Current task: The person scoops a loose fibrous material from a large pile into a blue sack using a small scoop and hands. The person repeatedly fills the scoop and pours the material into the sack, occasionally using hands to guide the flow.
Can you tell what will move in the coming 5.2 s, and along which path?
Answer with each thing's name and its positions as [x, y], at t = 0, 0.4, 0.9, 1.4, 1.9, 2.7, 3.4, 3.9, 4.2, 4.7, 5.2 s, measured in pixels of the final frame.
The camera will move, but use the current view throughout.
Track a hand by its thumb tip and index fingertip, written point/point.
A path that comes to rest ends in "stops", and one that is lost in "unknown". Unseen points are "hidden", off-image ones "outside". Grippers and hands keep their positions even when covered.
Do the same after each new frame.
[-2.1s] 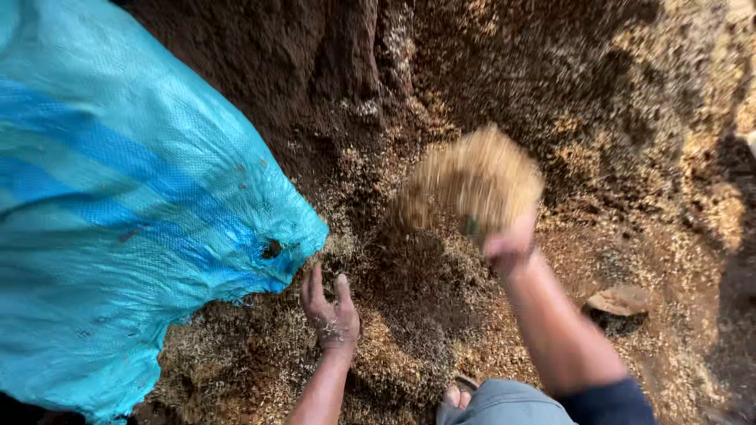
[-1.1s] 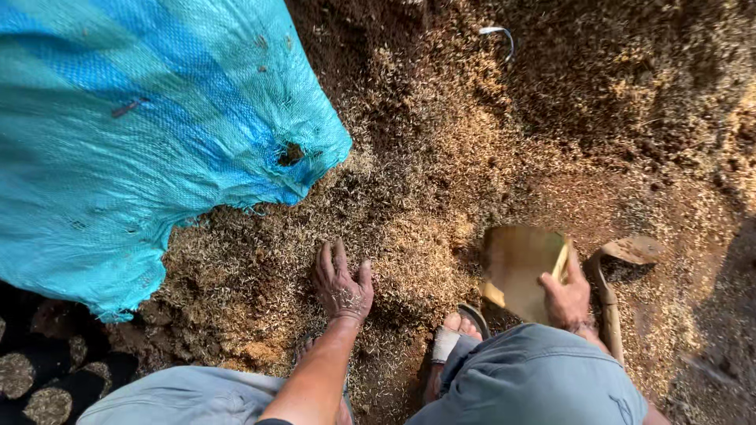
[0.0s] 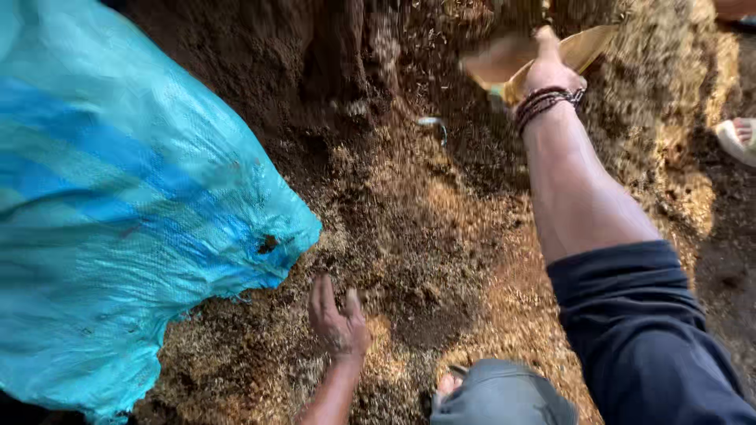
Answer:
cut plastic scoop: [532, 61] [478, 199] [389, 254] [447, 237] [424, 279] [512, 72] [414, 258] [299, 256] [291, 254] [290, 257] [217, 262]
left hand: [350, 292]/[324, 277] [358, 311]/[330, 298] [356, 326]/[325, 316] [358, 368]/[353, 389] [335, 361]/[344, 371] [355, 286]/[331, 285] [342, 283]/[363, 287] [267, 284]/[272, 266] [258, 283]/[262, 270] [266, 276]/[263, 264] [168, 339]/[187, 303]
right hand: [546, 35]/[568, 81] [459, 205]/[483, 192] [399, 270]/[396, 240] [464, 244]/[468, 196] [432, 281]/[427, 242] [534, 51]/[508, 62] [423, 287]/[414, 245] [306, 295]/[317, 187] [297, 346]/[296, 237] [314, 305]/[332, 219] [238, 283]/[258, 247]

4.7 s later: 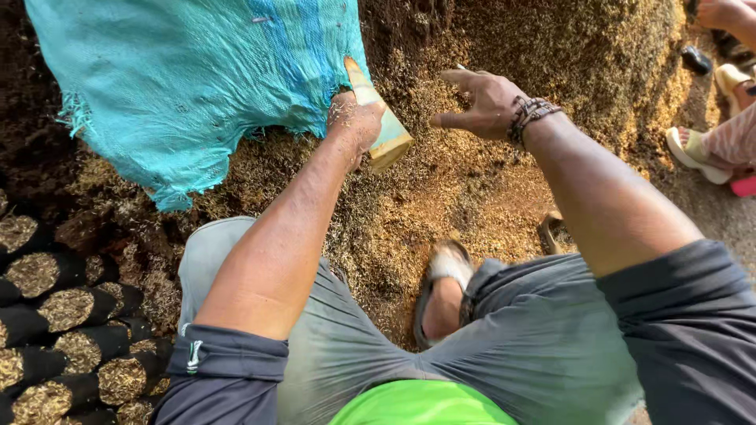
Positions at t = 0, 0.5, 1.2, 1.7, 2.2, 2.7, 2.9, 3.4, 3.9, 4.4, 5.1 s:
cut plastic scoop: [378, 120] [340, 89] [380, 212] [371, 258] [377, 261] stops
blue woven sack: [195, 71] [195, 71] [195, 71] [181, 31] [151, 23] [185, 32] [198, 36] [202, 47] outside [181, 18] [183, 31]
left hand: [379, 110]/[370, 108] [332, 104]/[336, 94] [255, 95]/[222, 104] [242, 76]/[244, 89] [256, 29]/[274, 45] unknown
right hand: [435, 122]/[450, 74] [380, 91]/[369, 93] [366, 188]/[379, 165] [351, 240]/[359, 217] [312, 132]/[303, 118] [272, 122]/[265, 94] [300, 113]/[289, 81] [362, 175]/[353, 159] [279, 102]/[261, 54] [321, 142]/[298, 107] [377, 167]/[371, 144]

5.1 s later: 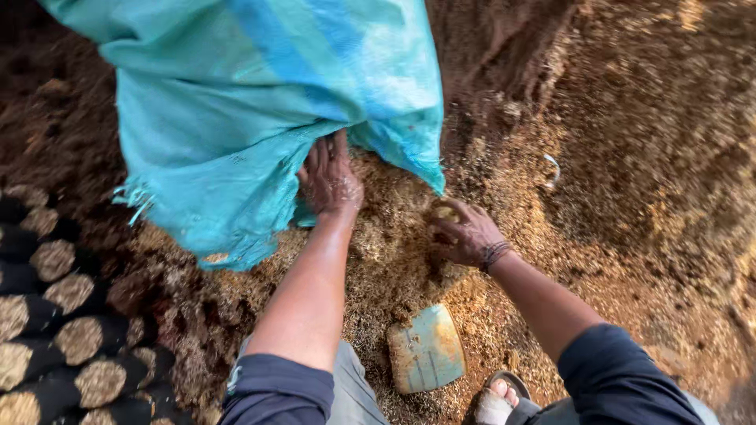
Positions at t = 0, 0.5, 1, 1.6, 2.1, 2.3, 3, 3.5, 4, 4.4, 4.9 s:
cut plastic scoop: [426, 349] [426, 349] [426, 349] [426, 349] [426, 349] [426, 349] [426, 349] [426, 341] [459, 335] stops
wooden-handled hand hoe: [648, 391] [648, 391] [648, 391] [648, 391] [648, 391] [648, 391] [638, 376] [644, 347] [460, 228] [522, 201] [508, 234]
blue woven sack: [266, 100] [261, 81] [247, 62] [232, 57] [247, 81] [263, 91] [388, 40] stops
left hand: [346, 170]/[337, 118] [330, 153]/[305, 107] [320, 140]/[294, 93] [337, 151]/[322, 106] [351, 160]/[341, 131] [359, 163]/[338, 133] [425, 188]/[400, 179] [460, 352]/[454, 332] [386, 255]/[335, 244] [417, 261]/[361, 250] [423, 258]/[371, 248]
right hand: [432, 247]/[430, 221] [390, 179]/[413, 117] [407, 112]/[380, 64] [492, 207]/[487, 166] [582, 262]/[579, 235] [605, 274]/[604, 247] [625, 418]/[643, 420] [597, 384]/[604, 378] [464, 249]/[462, 243] [490, 244]/[497, 241] [495, 276]/[497, 267]

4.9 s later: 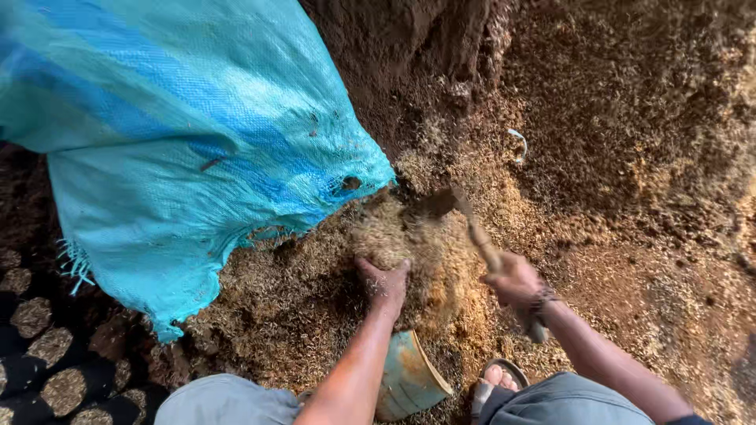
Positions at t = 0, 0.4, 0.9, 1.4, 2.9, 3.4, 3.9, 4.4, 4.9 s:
wooden-handled hand hoe: [478, 236] [462, 263] [440, 213] [481, 185] [501, 285] [510, 242] [498, 179] [516, 122] [529, 145]
left hand: [408, 259]/[356, 255] [380, 250]/[334, 240] [377, 251]/[327, 237] [391, 257]/[357, 238] [406, 255]/[406, 269] [404, 250]/[346, 254] [377, 252]/[319, 244] [375, 261]/[315, 246] [374, 269]/[318, 247]
right hand: [483, 271]/[487, 258] [462, 281]/[460, 273] [451, 244]/[450, 244] [465, 226]/[469, 220] [497, 322]/[500, 315] [505, 246]/[491, 264] [498, 199]/[484, 212] [485, 165]/[475, 169] [481, 185]/[486, 183]

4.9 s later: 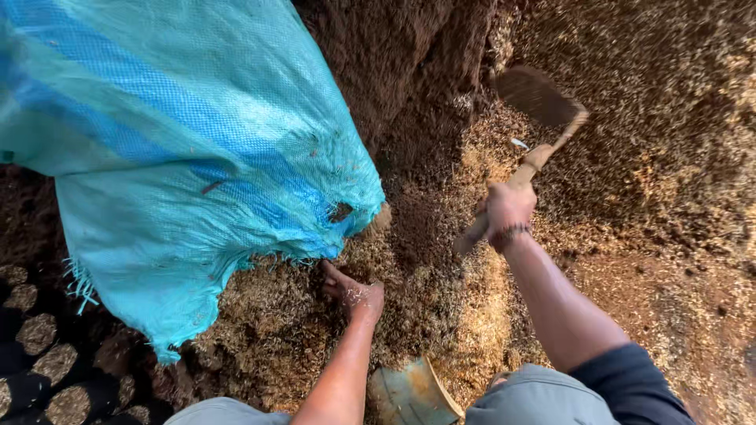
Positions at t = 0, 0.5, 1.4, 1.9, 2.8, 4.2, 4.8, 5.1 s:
wooden-handled hand hoe: [534, 161] [513, 216] [519, 308] [504, 235] [471, 312] [506, 248] [346, 276] [394, 278]
blue woven sack: [177, 153] [177, 153] [177, 153] [177, 153] [177, 153] [177, 153] [72, 218] [2, 216]
left hand: [377, 283]/[319, 260] [382, 280]/[325, 256] [403, 286]/[356, 299] [376, 232]/[374, 243] [411, 259]/[367, 247] [386, 229]/[382, 230] [256, 247]/[236, 202] [215, 204]/[187, 146]
right hand: [485, 197]/[490, 196] [503, 244]/[504, 249] [495, 325]/[497, 325] [495, 271]/[500, 266] [462, 329]/[466, 327] [520, 289]/[522, 280] [389, 267]/[358, 263] [420, 272]/[397, 261]

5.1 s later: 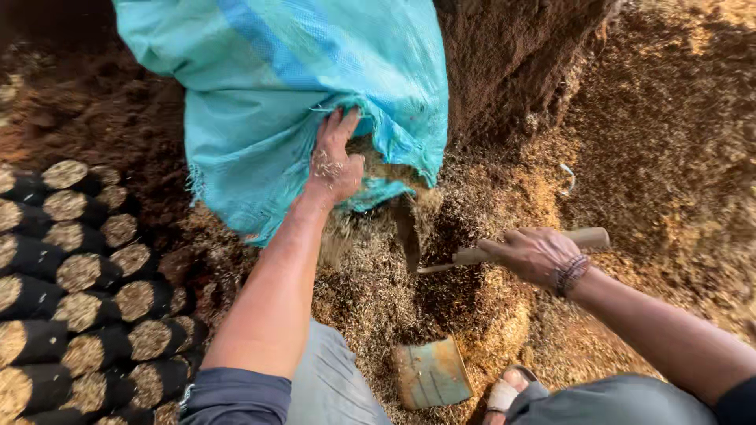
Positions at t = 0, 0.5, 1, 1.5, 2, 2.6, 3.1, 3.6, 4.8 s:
wooden-handled hand hoe: [470, 255] [415, 185] [446, 246] [371, 283] [453, 285] [484, 280] [560, 220] [510, 274] [544, 285]
blue woven sack: [301, 94] [316, 103] [304, 107] [313, 122] [324, 129] [317, 117] [355, 133] stops
left hand: [354, 153]/[354, 102] [395, 146]/[390, 99] [402, 178]/[392, 142] [359, 212]/[355, 185] [412, 225]/[394, 225] [423, 223]/[411, 213] [518, 194]/[490, 160] [445, 239]/[406, 243] [433, 255]/[407, 278]
right hand: [496, 253]/[476, 241] [421, 204]/[420, 176] [453, 258]/[460, 250] [389, 289]/[390, 280] [474, 297]/[473, 281] [495, 288]/[504, 283] [580, 264]/[584, 249] [500, 306]/[506, 301] [523, 306]/[529, 306]

